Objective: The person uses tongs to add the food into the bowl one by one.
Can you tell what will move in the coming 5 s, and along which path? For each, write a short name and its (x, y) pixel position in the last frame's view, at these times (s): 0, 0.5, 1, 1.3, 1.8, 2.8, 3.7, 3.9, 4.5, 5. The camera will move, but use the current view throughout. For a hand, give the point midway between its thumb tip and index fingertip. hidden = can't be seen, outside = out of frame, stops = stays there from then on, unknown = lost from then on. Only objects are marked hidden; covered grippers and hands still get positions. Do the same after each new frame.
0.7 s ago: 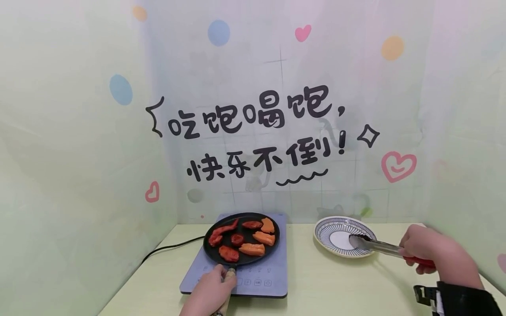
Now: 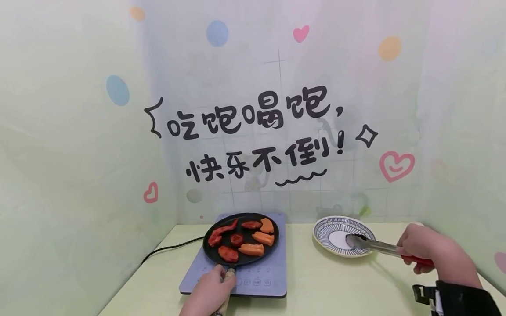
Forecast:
metal tongs with red handles: (385, 248) (381, 242) (380, 238) (371, 229) (324, 219) (274, 239) (296, 204) (315, 181) (352, 193) (357, 250)
small dark brown meat piece: (357, 239) (352, 233) (348, 230) (341, 219) (298, 208) hidden (249, 238) stops
right hand: (390, 253) (389, 248) (387, 244) (379, 239) (333, 231) (287, 254) (303, 219) (324, 197) (356, 217) (366, 271)

